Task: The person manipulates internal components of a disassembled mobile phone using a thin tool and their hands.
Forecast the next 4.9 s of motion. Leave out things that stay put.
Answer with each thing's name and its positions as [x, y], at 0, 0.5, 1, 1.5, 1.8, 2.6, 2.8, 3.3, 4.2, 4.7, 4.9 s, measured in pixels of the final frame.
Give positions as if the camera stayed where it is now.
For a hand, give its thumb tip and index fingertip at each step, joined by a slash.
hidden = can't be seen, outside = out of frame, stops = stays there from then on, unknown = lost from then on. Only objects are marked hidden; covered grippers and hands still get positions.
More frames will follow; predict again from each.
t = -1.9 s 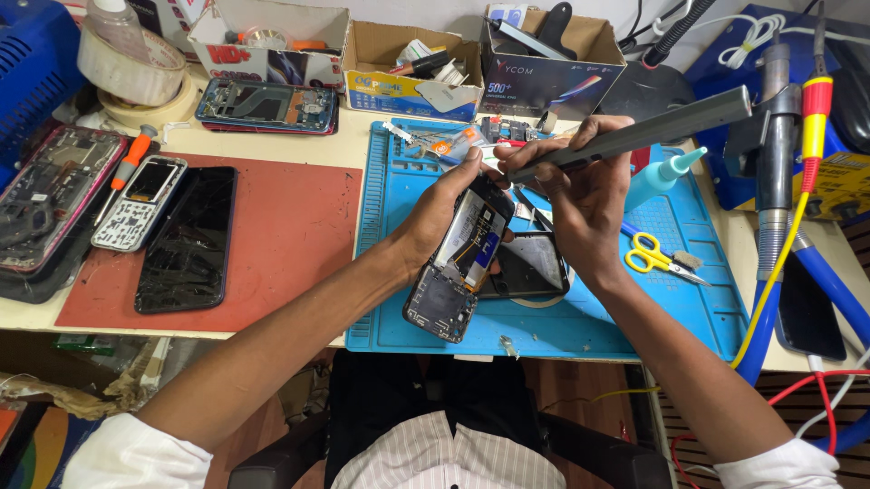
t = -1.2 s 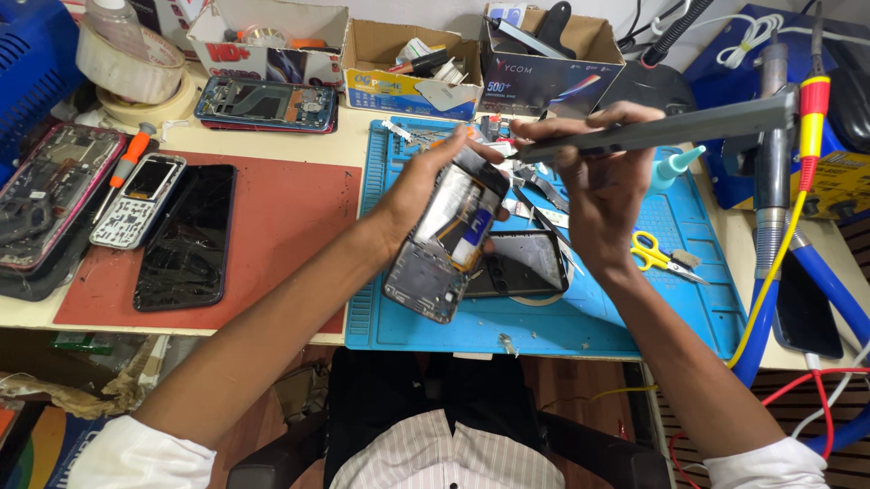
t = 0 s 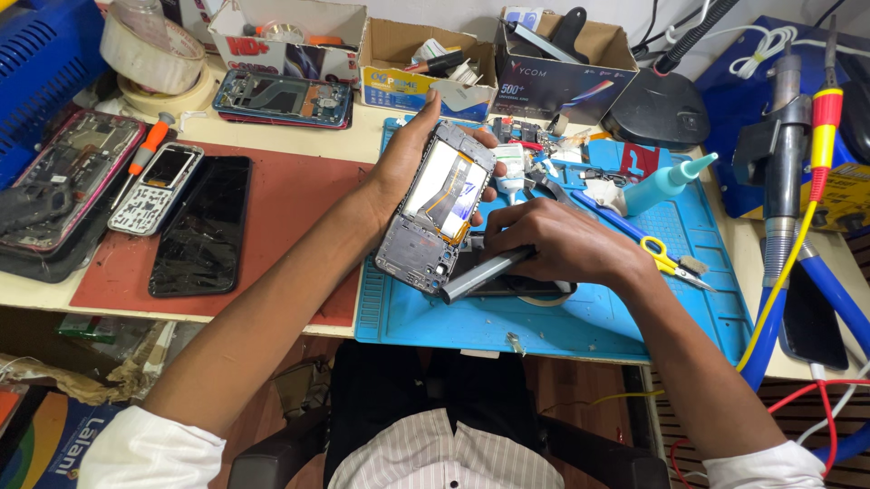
opened smartphone with exposed battery: [435, 208] [437, 211] [454, 216] [458, 224] stops
grey electric screwdriver: [495, 269] [487, 281] [581, 137] [575, 130] [572, 133] [566, 125] [573, 113] [670, 116] [664, 127] [645, 140] [642, 138]
left hand: [429, 89]/[494, 141] [431, 91]/[496, 142] [451, 101]/[511, 142] [459, 106]/[512, 146] [458, 107]/[513, 148] [458, 109]/[514, 149] [452, 105]/[511, 143] [449, 104]/[512, 150] [450, 106]/[509, 151] [455, 113]/[508, 162] [452, 114]/[507, 163]
right hand: [512, 278]/[488, 256] [513, 289]/[489, 269] [557, 176]/[553, 160] [545, 163]/[539, 153] [541, 165]/[538, 156] [550, 177]/[529, 133] [557, 155]/[549, 101] [597, 136]/[637, 103] [583, 141]/[625, 111] [567, 151]/[602, 139] [567, 150]/[600, 137]

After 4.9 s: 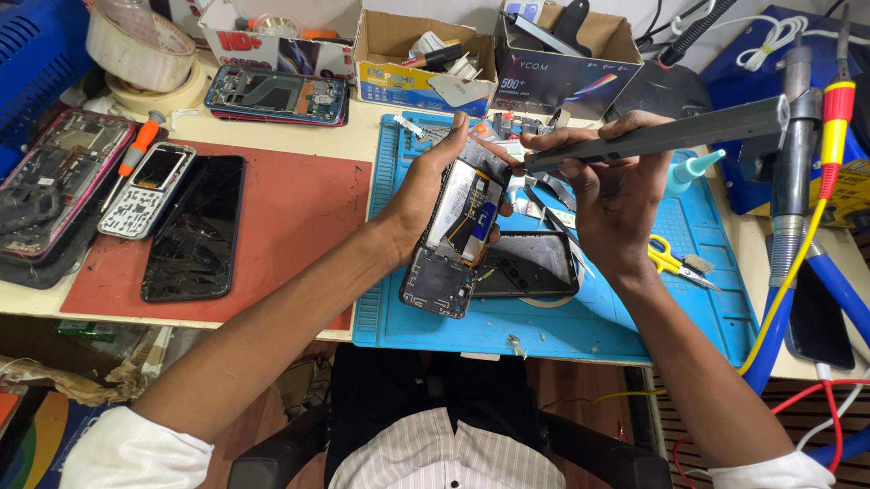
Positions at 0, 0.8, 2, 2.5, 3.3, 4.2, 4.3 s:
opened smartphone with exposed battery: [457, 230] [466, 229] [465, 227] [438, 197] [440, 200] [430, 181] [432, 186]
grey electric screwdriver: [652, 139] [648, 132] [654, 125] [576, 147] [527, 248] [536, 166] [544, 151]
left hand: [454, 113]/[510, 163] [466, 116]/[517, 164] [467, 109]/[520, 160] [418, 82]/[480, 117] [424, 79]/[488, 120] [394, 65]/[472, 93] [398, 65]/[476, 96]
right hand: [573, 150]/[608, 138] [571, 149]/[606, 128] [570, 145]/[601, 128] [568, 193]/[562, 174] [544, 270]/[558, 250] [557, 216]/[559, 204] [558, 201]/[560, 192]

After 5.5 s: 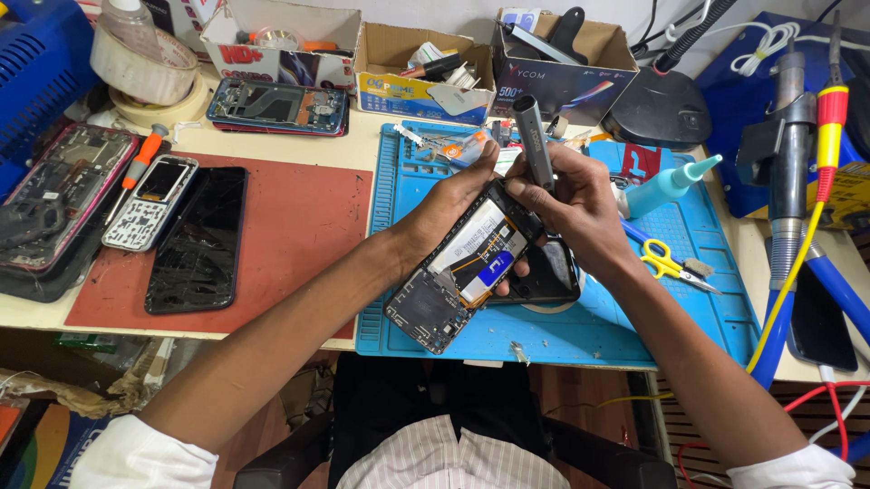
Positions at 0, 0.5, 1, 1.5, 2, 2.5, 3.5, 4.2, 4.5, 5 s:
grey electric screwdriver: [537, 152] [537, 153] [542, 146] [554, 139] [686, 120] [668, 145] [657, 152] [655, 162] [653, 170] [658, 169]
left hand: [488, 141]/[547, 196] [495, 148]/[540, 205] [501, 175]/[528, 227] [493, 169]/[533, 188] [485, 155]/[513, 168] [486, 159]/[510, 174] [492, 164]/[514, 174] [492, 168]/[515, 177] [501, 165]/[522, 189] [489, 162]/[516, 181]
right hand: [511, 188]/[514, 179] [513, 191]/[514, 178] [517, 197]/[517, 191] [531, 186]/[520, 150] [629, 134]/[652, 111] [579, 156]/[618, 144] [570, 164]/[607, 148] [565, 167]/[605, 161] [558, 172]/[600, 167] [567, 169]/[603, 168]

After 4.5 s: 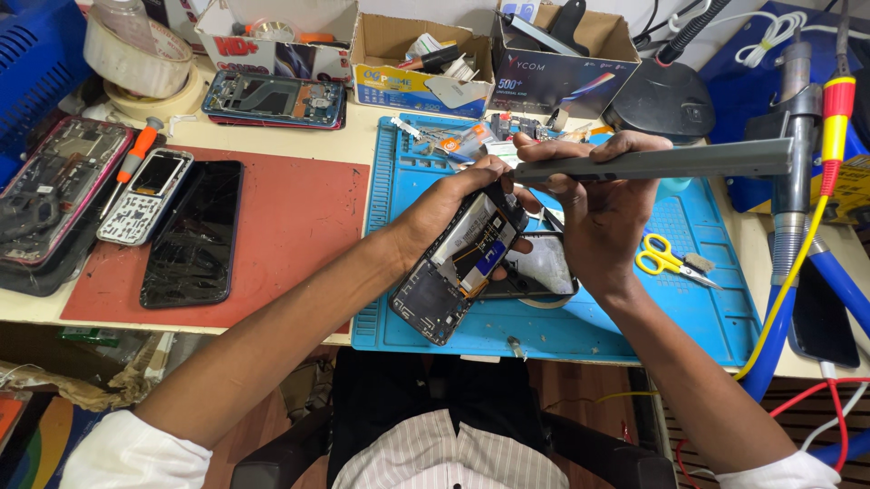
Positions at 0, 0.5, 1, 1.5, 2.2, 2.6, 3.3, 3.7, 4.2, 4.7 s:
opened smartphone with exposed battery: [459, 261] [458, 259] [458, 257] [463, 259] [464, 265] [462, 265] [443, 213] [442, 211] stops
grey electric screwdriver: [652, 164] [658, 163] [655, 158] [658, 155] [656, 161] [655, 171] [543, 217] [511, 251] [481, 281] [468, 287]
left hand: [500, 160]/[520, 184] [488, 157]/[514, 176] [492, 153]/[512, 189] [496, 157]/[519, 191] [494, 152]/[518, 199] [498, 150]/[527, 188] [432, 97]/[490, 137] [440, 96]/[494, 137] [440, 93]/[489, 136] [442, 91]/[496, 137]
right hand: [557, 167]/[599, 161] [566, 164]/[602, 162] [564, 162]/[601, 160] [573, 165]/[604, 157] [573, 177]/[604, 155] [572, 176]/[596, 162] [562, 240]/[551, 218] [525, 269]/[512, 246] [504, 286]/[477, 267] [506, 288]/[476, 277]

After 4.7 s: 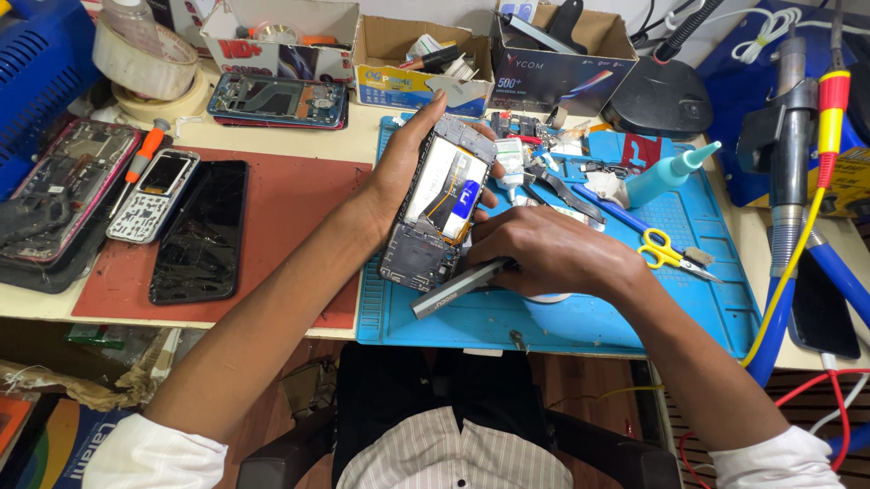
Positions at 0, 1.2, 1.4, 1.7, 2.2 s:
opened smartphone with exposed battery: [438, 204] [455, 232] stops
grey electric screwdriver: [465, 284] [549, 134] [549, 134] [547, 138] [526, 143]
left hand: [437, 92]/[491, 136] [469, 118]/[515, 164] [466, 117]/[517, 165] [468, 117]/[514, 165] [472, 121]/[509, 172]
right hand: [502, 284]/[473, 274] [518, 167]/[521, 161] [519, 167]/[523, 162] [516, 166]/[520, 161] [510, 177]/[513, 168]

